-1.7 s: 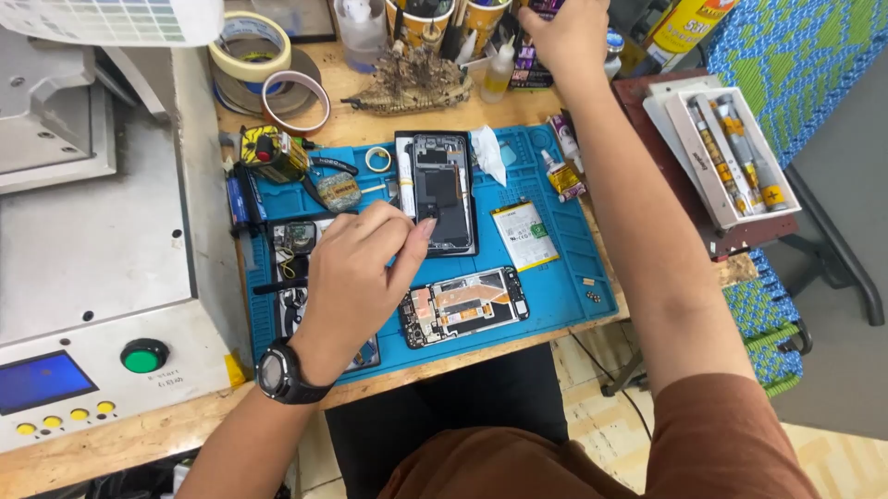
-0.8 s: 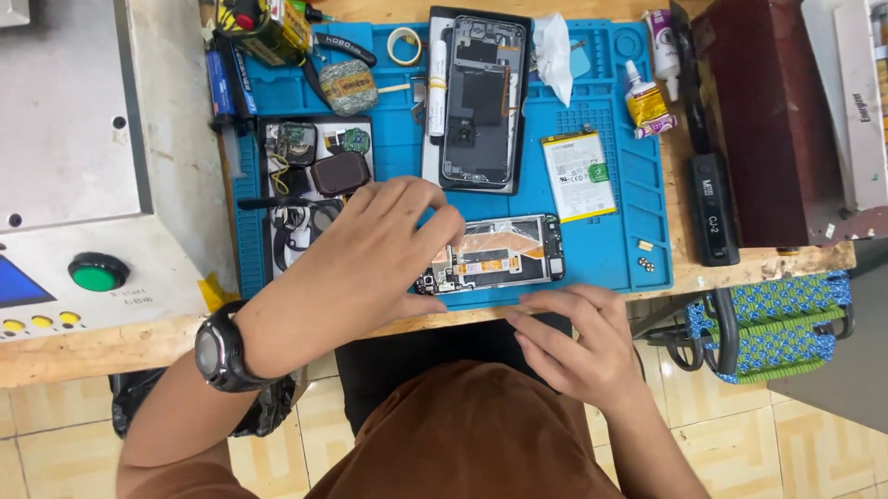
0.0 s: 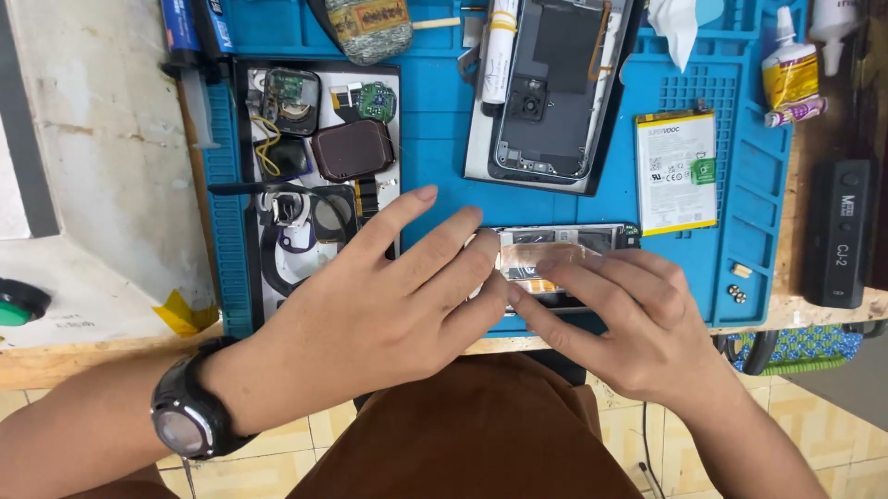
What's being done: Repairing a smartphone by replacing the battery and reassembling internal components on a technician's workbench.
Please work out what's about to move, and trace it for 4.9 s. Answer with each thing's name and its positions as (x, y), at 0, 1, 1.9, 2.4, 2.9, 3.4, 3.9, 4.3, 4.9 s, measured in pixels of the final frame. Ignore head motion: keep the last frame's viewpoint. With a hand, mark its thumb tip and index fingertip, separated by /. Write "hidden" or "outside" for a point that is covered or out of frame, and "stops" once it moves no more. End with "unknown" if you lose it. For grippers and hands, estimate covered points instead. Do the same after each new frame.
left hand: (501, 297)/(484, 278) (494, 286)/(521, 258) (537, 340)/(521, 292) (550, 307)/(520, 264) (545, 335)/(531, 297) (540, 327)/(520, 261) stops
right hand: (547, 297)/(513, 292) (512, 343)/(520, 299) (624, 270)/(618, 263) (598, 256)/(602, 251) (593, 255)/(600, 254) (586, 255)/(600, 251) (597, 257)/(596, 265) (585, 260)/(577, 256) (569, 263)/(569, 261)

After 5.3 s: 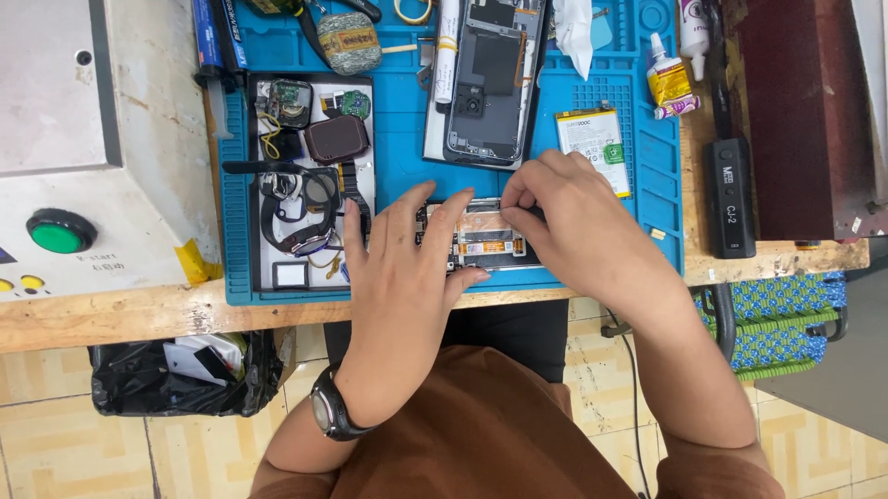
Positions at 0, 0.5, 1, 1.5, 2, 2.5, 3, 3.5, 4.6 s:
left hand: (484, 274)/(466, 195) (485, 279)/(462, 189) (484, 277)/(458, 186) (484, 274)/(459, 186) (484, 276)/(454, 185) (487, 276)/(450, 180) (487, 275)/(450, 180) (484, 272)/(452, 182) (468, 279)/(464, 190)
right hand: (505, 211)/(511, 215) (508, 212)/(511, 214) (509, 213)/(514, 216) (510, 223)/(516, 224) (512, 220)/(511, 220) (520, 241)/(515, 239) (518, 257)/(517, 254) (505, 274)/(501, 250) (495, 282)/(474, 265)

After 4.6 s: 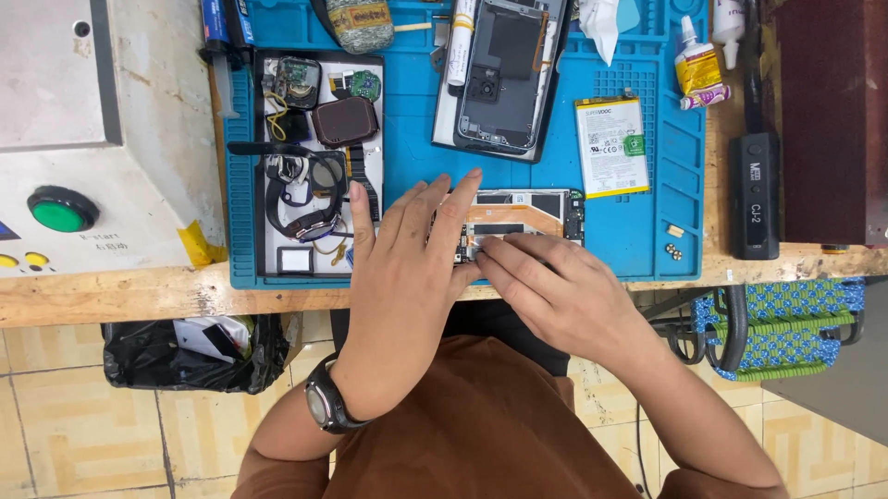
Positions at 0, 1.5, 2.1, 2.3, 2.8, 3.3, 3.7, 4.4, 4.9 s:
white phone battery with yellow edges: (612, 147) (608, 145) (599, 132) (603, 143) stops
opened smartphone chassis with exposed circuitry: (497, 225) (508, 228) (521, 234) (523, 238) (530, 235) stops
left hand: (475, 270)/(474, 179) (516, 255)/(507, 265) (476, 222)/(509, 222) (497, 218)/(521, 224) (496, 211)/(521, 215) (498, 213)/(516, 216) (525, 208)/(522, 202) (515, 211)/(537, 210) (516, 231)/(521, 216)
right hand: (503, 275)/(482, 257) (599, 162)/(659, 121) (608, 180)/(634, 137) (534, 283)/(543, 254) (546, 286)/(550, 263) (547, 288)/(549, 270) (546, 289)/(548, 270) (547, 289)/(548, 272) (543, 289)/(540, 268)

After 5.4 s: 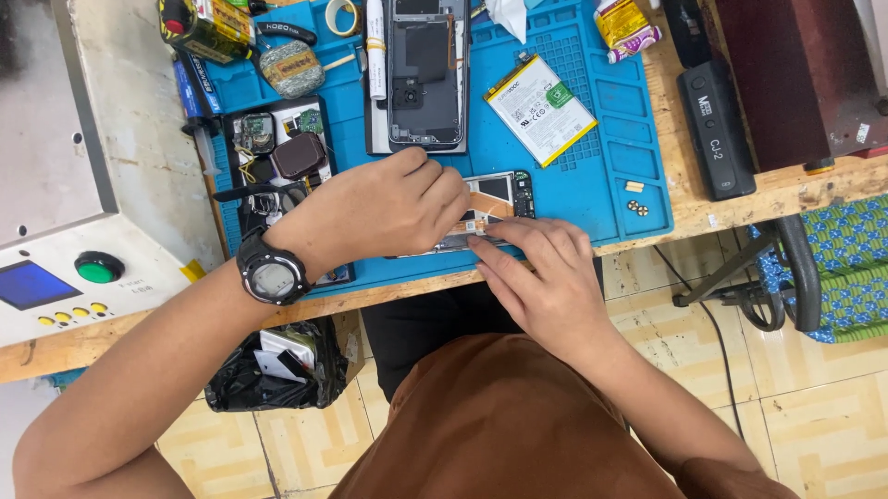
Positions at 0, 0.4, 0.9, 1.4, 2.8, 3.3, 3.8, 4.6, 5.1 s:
white phone battery with yellow edges: (541, 111) (541, 111) (541, 111) (541, 111) (548, 116) (562, 187) (456, 221) (473, 211) (501, 270)
opened smartphone chassis with exposed circuitry: (465, 213) (457, 217) (453, 218) (451, 218) (432, 214) stops
black box lid holding a phone back cover: (418, 67) (418, 67) (412, 65) (411, 56) (390, 74) stops
left hand: (459, 218)/(445, 193) (462, 183)/(451, 169) (442, 176)/(439, 171) (443, 188)/(447, 170) (461, 268)/(453, 246) (453, 270)/(447, 248) (450, 276)/(449, 252) (448, 279)/(451, 252) (455, 275)/(445, 255)
right hand: (480, 262)/(468, 243) (478, 263)/(466, 243) (474, 264)/(464, 243) (492, 249)/(477, 229) (552, 149)/(538, 105) (572, 199)/(550, 175) (449, 235)/(427, 220) (474, 214)/(458, 199) (511, 238)/(446, 254)

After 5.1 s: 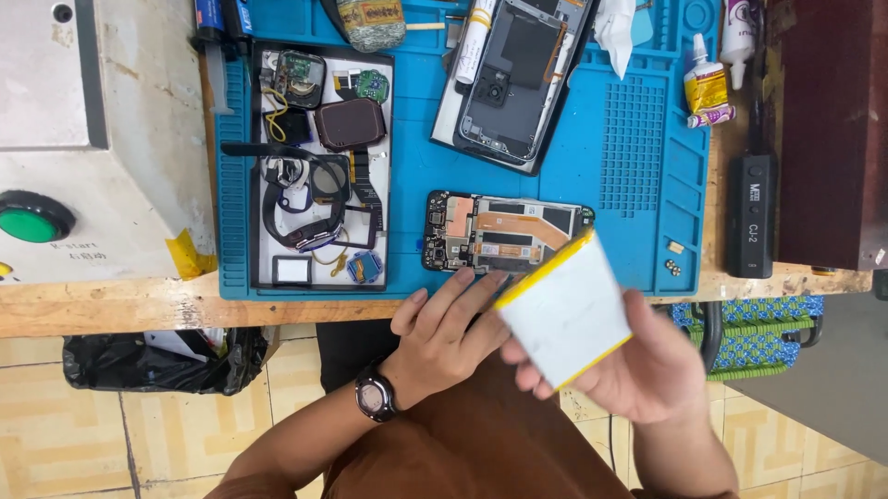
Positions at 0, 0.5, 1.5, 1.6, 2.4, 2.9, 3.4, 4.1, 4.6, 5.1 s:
white phone battery with yellow edges: (563, 310) (572, 285) (538, 234) (539, 232) (547, 222) (540, 225) (545, 229) (552, 234) (543, 222) (546, 218)
opened smartphone chassis with exposed circuitry: (508, 234) (511, 237) (520, 232) (521, 231) (522, 219) (515, 210) (516, 208) (527, 220) (525, 218) (527, 208)
left hand: (519, 308)/(516, 286) (516, 311)/(517, 290) (516, 303)/(522, 287) (520, 302)/(523, 289) (492, 286)/(485, 191) (491, 262)/(480, 192) (475, 235)/(479, 192) (492, 291)/(490, 274) (483, 297)/(510, 258) (487, 289)/(506, 255)
right hand: (638, 298)/(533, 291) (618, 316)/(575, 280) (552, 279)/(532, 237) (551, 278)/(532, 234) (551, 261)/(531, 211) (554, 266)/(508, 207) (553, 275)/(520, 209) (563, 277)/(521, 216) (550, 263)/(517, 200) (550, 259)/(520, 195)

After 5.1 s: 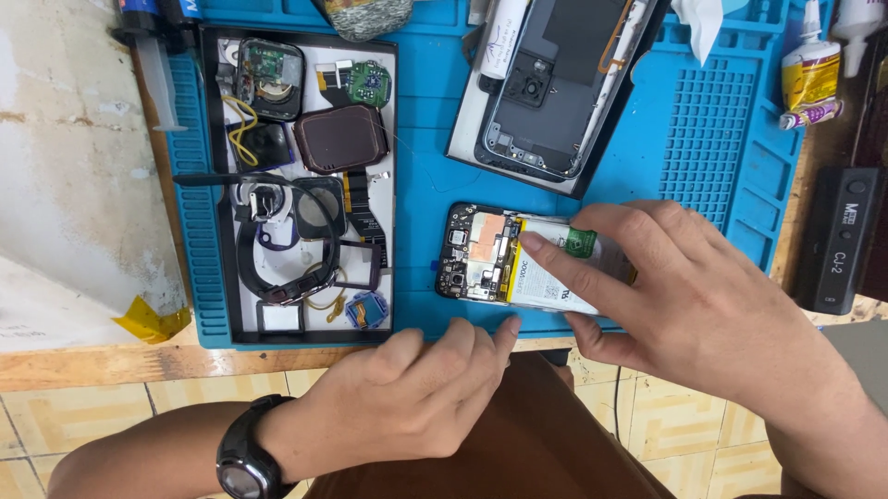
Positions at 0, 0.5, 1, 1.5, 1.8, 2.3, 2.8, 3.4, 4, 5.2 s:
white phone battery with yellow edges: (569, 268) (568, 265) (565, 269) (559, 271) (554, 273) (552, 278) (558, 275) (565, 267) (583, 271) (589, 301)
opened smartphone chassis with exposed circuitry: (545, 258) (545, 260) (544, 264) (538, 263) (534, 264) (531, 265) (535, 265) (540, 262) (559, 267) (562, 291)
left hand: (492, 375)/(516, 321) (500, 299)/(492, 219) (500, 309)/(494, 237) (497, 304)/(491, 229) (494, 306)/(491, 230) (483, 298)/(485, 234) (479, 284)/(489, 231) (496, 300)/(491, 231) (513, 311)/(505, 225) (583, 223)/(582, 244)
right hand: (571, 313)/(537, 238) (580, 299)/(533, 239) (576, 307)/(520, 244) (576, 311)/(520, 249) (567, 321)/(519, 255) (560, 345)/(517, 264) (568, 332)/(532, 260) (571, 312)/(540, 258) (581, 311)/(560, 263) (580, 322)/(567, 287)

